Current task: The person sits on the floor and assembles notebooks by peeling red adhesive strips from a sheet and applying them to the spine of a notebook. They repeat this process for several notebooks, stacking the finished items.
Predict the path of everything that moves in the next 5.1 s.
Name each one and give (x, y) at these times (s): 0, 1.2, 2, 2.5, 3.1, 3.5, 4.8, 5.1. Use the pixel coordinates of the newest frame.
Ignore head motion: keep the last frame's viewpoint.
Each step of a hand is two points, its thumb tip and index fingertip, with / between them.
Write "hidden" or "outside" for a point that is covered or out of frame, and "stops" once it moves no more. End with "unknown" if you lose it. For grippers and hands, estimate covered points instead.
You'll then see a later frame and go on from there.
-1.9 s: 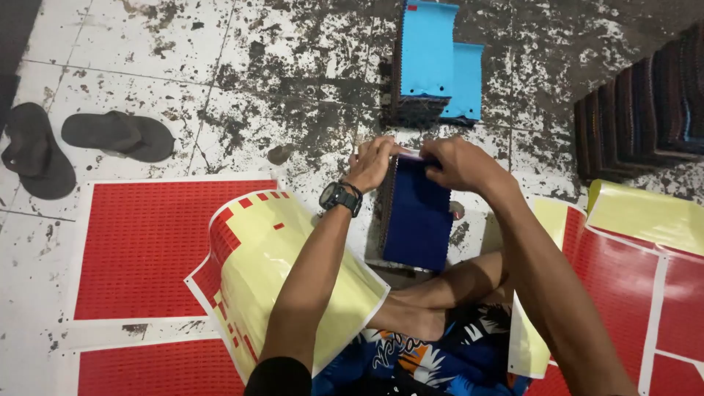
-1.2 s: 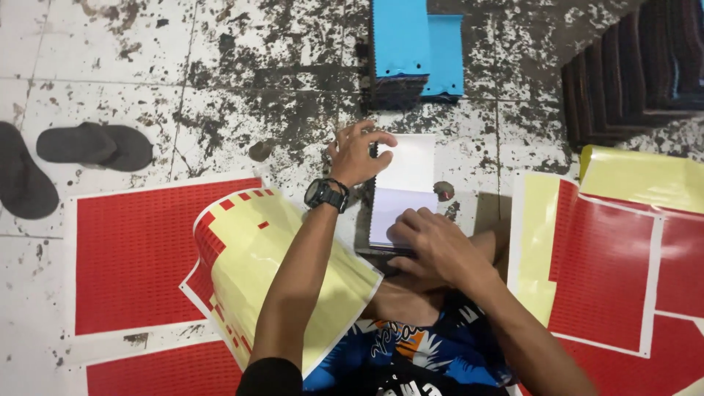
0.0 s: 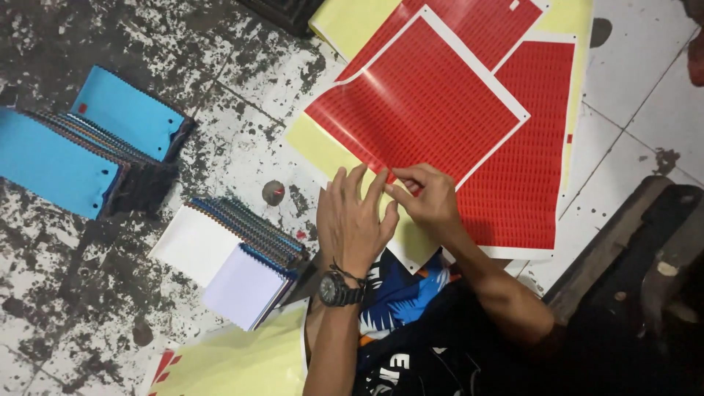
left hand: (392, 201)/(384, 172) (381, 197)/(375, 162) (381, 193)/(372, 153) (379, 194)/(364, 149) (365, 181)/(331, 149) (358, 173)/(331, 143) (320, 161)/(296, 140) (359, 182)/(314, 143)
right hand: (387, 190)/(393, 172) (388, 189)/(389, 184) (385, 184)/(387, 175) (383, 182)/(385, 177) (379, 180)/(385, 170) (377, 182)/(379, 168) (349, 198)/(368, 165) (369, 170)/(376, 156)

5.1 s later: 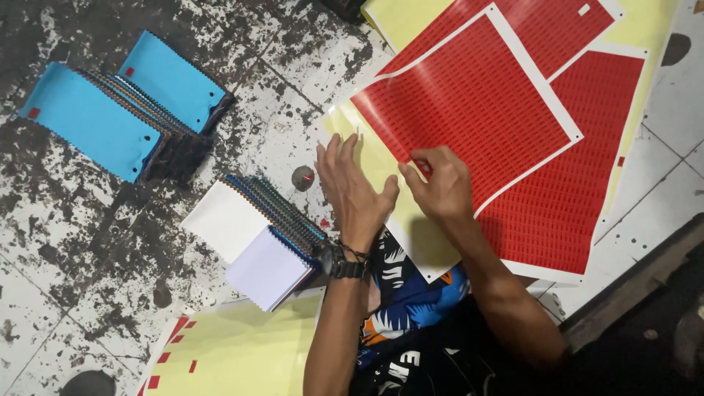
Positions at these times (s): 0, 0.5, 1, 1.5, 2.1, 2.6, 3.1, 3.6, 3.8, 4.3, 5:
small red sticker: hidden hidden hidden (159, 271) (196, 213) (201, 212) (202, 212) (196, 213) (196, 213) hidden hidden
small red sticker: hidden hidden hidden hidden hidden hidden hidden hidden hidden (193, 222) (205, 208)
small red sticker: hidden hidden (283, 243) (190, 301) hidden hidden hidden hidden hidden hidden hidden
left hand: (394, 180)/(355, 135) (359, 165)/(324, 142) (236, 209)/(238, 185) (133, 280)/(172, 260) (196, 242)/(200, 234) (216, 227)/(212, 220) (214, 230)/(206, 214) (207, 231)/(189, 213) (198, 236)/(172, 222) (198, 238)/(177, 221) (210, 221)/(210, 219)
right hand: (404, 169)/(414, 156) (395, 177)/(401, 171) (297, 242)/(303, 203) (179, 253)/(175, 255) (212, 207)/(215, 200) (216, 204)/(219, 201) (219, 202)/(225, 198) (213, 194)/(209, 196) (205, 201)/(205, 204) (214, 226)/(209, 221) (215, 202)/(217, 201)

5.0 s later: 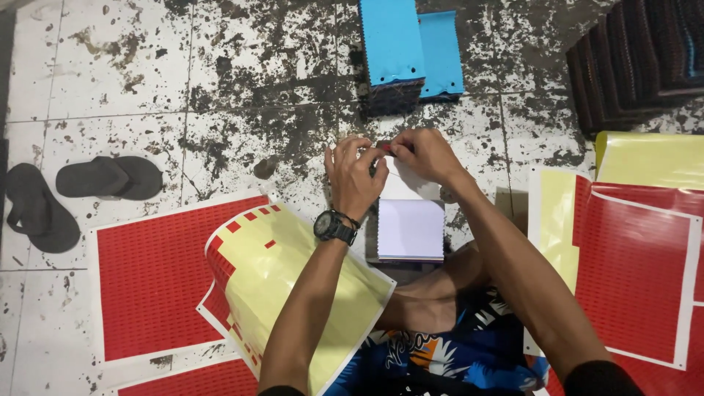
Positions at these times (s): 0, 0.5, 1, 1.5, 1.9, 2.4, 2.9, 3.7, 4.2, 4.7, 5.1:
left hand: (382, 159)/(380, 158) (377, 164)/(382, 155) (365, 154)/(368, 132) (369, 156)/(373, 130) (378, 157)/(377, 154) (379, 161)/(381, 150) (375, 160)/(381, 143) (368, 154)/(370, 129) (381, 164)/(379, 159) (381, 167)/(382, 156) (375, 159)/(381, 147)
right hand: (395, 151)/(393, 151) (393, 154)/(403, 153) (399, 146)/(399, 148) (391, 169)/(390, 164) (391, 154)/(389, 153) (393, 152)/(393, 153) (399, 146)/(399, 145) (396, 165)/(394, 159) (392, 154)/(389, 153) (389, 157)/(397, 157) (397, 149)/(396, 150)

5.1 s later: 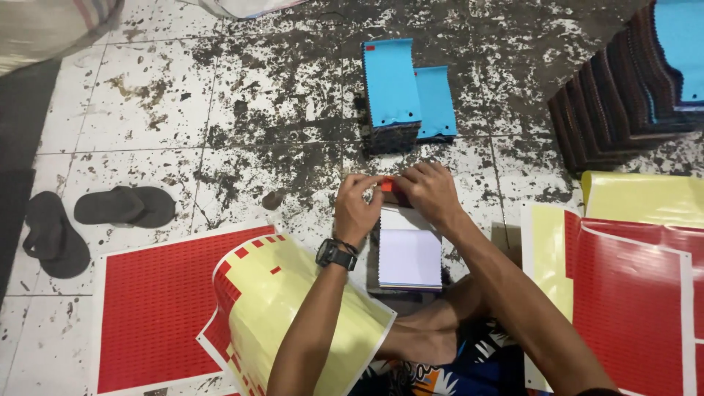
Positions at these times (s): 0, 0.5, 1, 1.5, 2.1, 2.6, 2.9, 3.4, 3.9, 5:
small red sticker: hidden (383, 202) (392, 192) (390, 184) (388, 183) (387, 181) (387, 181) hidden hidden hidden
small red sticker: hidden hidden hidden hidden hidden hidden hidden (382, 210) (385, 200) (387, 186)
left hand: (379, 191)/(384, 180) (384, 164)/(386, 157) (372, 179)/(371, 178) (383, 194)/(385, 188) (382, 195)/(386, 184) (363, 185)/(366, 179) (361, 182)/(365, 176) (378, 159)/(396, 156) (362, 170)/(356, 163) (382, 199)/(386, 191)
right hand: (398, 182)/(398, 183) (389, 209)/(386, 202) (400, 191)/(398, 189) (393, 187)/(394, 185) (394, 185)/(400, 182) (398, 187)/(399, 174) (398, 182)/(403, 189) (390, 210)/(386, 207) (394, 204)/(391, 205) (395, 190)/(396, 189)

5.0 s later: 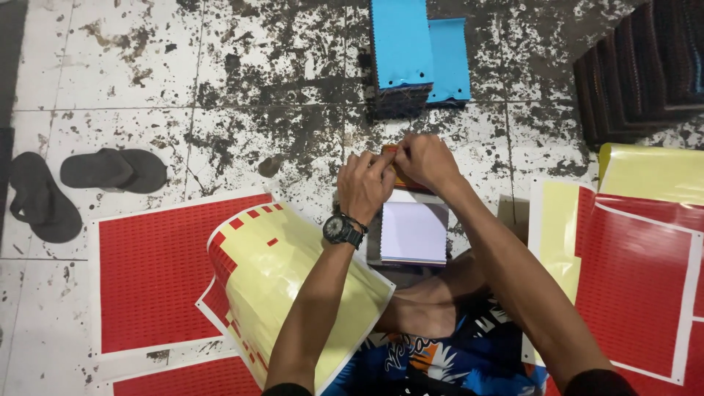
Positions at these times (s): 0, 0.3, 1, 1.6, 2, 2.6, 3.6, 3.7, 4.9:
fabric swatch book with multicolored pages: (414, 206) (415, 204) (413, 204) (414, 201) (411, 206) (415, 204) (433, 205) stops
left hand: (385, 167)/(390, 159) (386, 168)/(391, 156) (385, 150)/(399, 156) (379, 134)/(386, 135) (388, 150)/(394, 148) (393, 172)/(398, 162) (561, 274)/(585, 256) (558, 274)/(580, 253) (562, 268)/(575, 250)
right hand: (400, 157)/(401, 157) (416, 152)/(415, 142) (411, 184)/(413, 171) (411, 166)/(405, 142) (411, 187)/(403, 177) (410, 268)/(407, 247) (562, 264)/(572, 259) (559, 263)/(572, 259) (543, 268)/(559, 264)

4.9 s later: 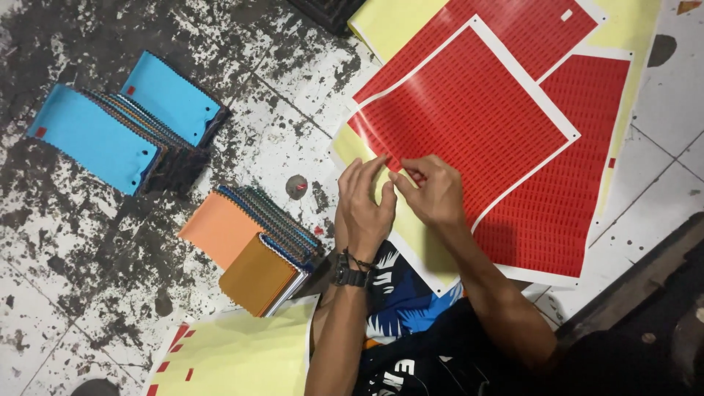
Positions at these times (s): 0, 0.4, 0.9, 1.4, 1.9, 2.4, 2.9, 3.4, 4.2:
small red sticker: hidden (364, 147) (361, 143) (359, 140) (356, 136) (353, 134) (333, 128) (330, 124) (325, 118)
small red sticker: (395, 168) (394, 170) (373, 155) (369, 150) (377, 150) (375, 155) (367, 154) hidden hidden
small red sticker: hidden hidden hidden (389, 161) (391, 163) (390, 177) (393, 179) hidden hidden
left hand: (391, 181)/(385, 158) (390, 183)/(361, 148) (394, 185)/(359, 148) (391, 186)/(362, 146) (396, 173)/(351, 140) (391, 188)/(348, 137) (390, 181)/(333, 132) (374, 173)/(342, 126) (344, 151)/(324, 124)
right hand: (396, 179)/(404, 163) (400, 185)/(399, 167) (396, 174)/(400, 159) (389, 173)/(393, 165) (403, 179)/(398, 159) (396, 170)/(393, 173) (414, 161)/(398, 174) (388, 162)/(396, 150) (378, 189)/(380, 179)

